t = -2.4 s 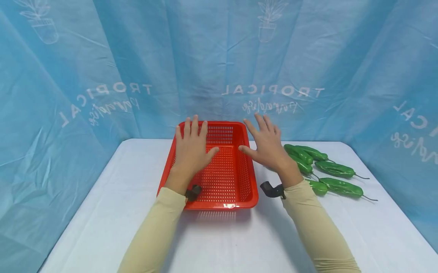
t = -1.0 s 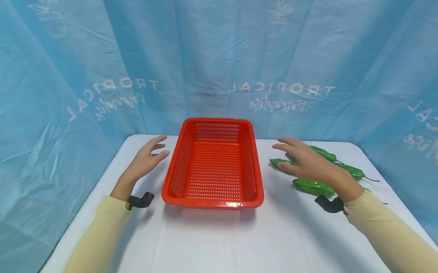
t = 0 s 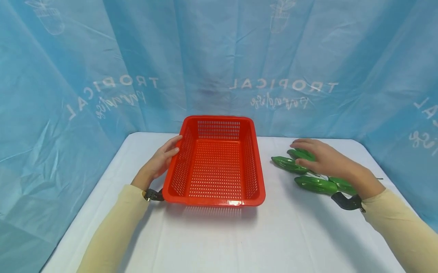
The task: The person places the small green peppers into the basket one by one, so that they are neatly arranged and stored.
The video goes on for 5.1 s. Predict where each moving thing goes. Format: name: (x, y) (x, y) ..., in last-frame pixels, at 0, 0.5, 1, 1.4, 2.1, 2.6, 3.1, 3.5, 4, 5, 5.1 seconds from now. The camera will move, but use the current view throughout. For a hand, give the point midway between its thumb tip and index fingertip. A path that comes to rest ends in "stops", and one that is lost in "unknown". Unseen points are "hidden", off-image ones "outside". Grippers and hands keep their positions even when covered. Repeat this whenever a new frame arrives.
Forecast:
small green pepper: (289, 165) (289, 165) (289, 165) (290, 164) (288, 163) (287, 160) (287, 158) (288, 157) (284, 150) (257, 122) (252, 122)
right hand: (294, 156) (294, 155) (290, 159) (289, 163) (287, 163) (285, 160) (284, 157) (286, 155) (285, 149) (257, 121) (252, 120)

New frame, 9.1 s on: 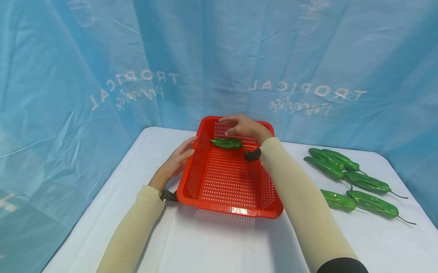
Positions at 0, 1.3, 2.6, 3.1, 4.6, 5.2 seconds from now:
right hand: (224, 128) (281, 145) (339, 178) (336, 191) (322, 196) (323, 197)

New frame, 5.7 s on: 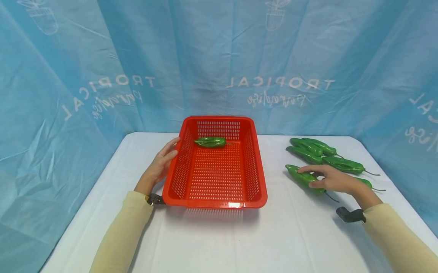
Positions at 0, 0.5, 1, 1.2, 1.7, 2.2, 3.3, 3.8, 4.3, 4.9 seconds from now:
small green pepper: (305, 179) (304, 172) (295, 158) (288, 151) (254, 135) (239, 134) (209, 145) (208, 147) stops
right hand: (304, 180) (303, 173) (295, 160) (288, 153) (256, 136) (240, 136) (208, 144) (208, 148) stops

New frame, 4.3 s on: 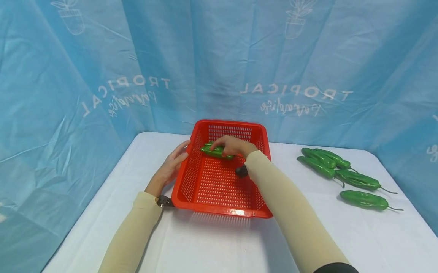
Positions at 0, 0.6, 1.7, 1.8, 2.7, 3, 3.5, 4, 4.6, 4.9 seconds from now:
right hand: (218, 153) (219, 154) (219, 141) (220, 140) (278, 144) (305, 156) (339, 171) (343, 174) (351, 178) (357, 186)

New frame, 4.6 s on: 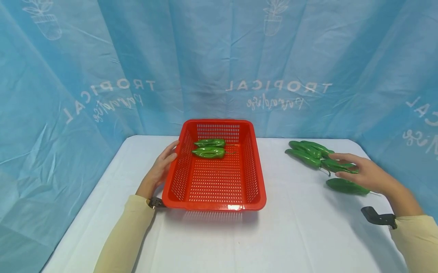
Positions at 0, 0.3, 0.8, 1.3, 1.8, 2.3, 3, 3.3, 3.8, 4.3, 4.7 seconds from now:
small green pepper: (348, 187) (348, 187) (347, 186) (347, 187) (345, 188) (345, 189) (339, 179) (325, 169) (300, 155) (270, 146) (259, 143)
right hand: (334, 167) (341, 174) (344, 183) (343, 186) (339, 188) (340, 188) (335, 178) (323, 170) (297, 155) (270, 148) (259, 145)

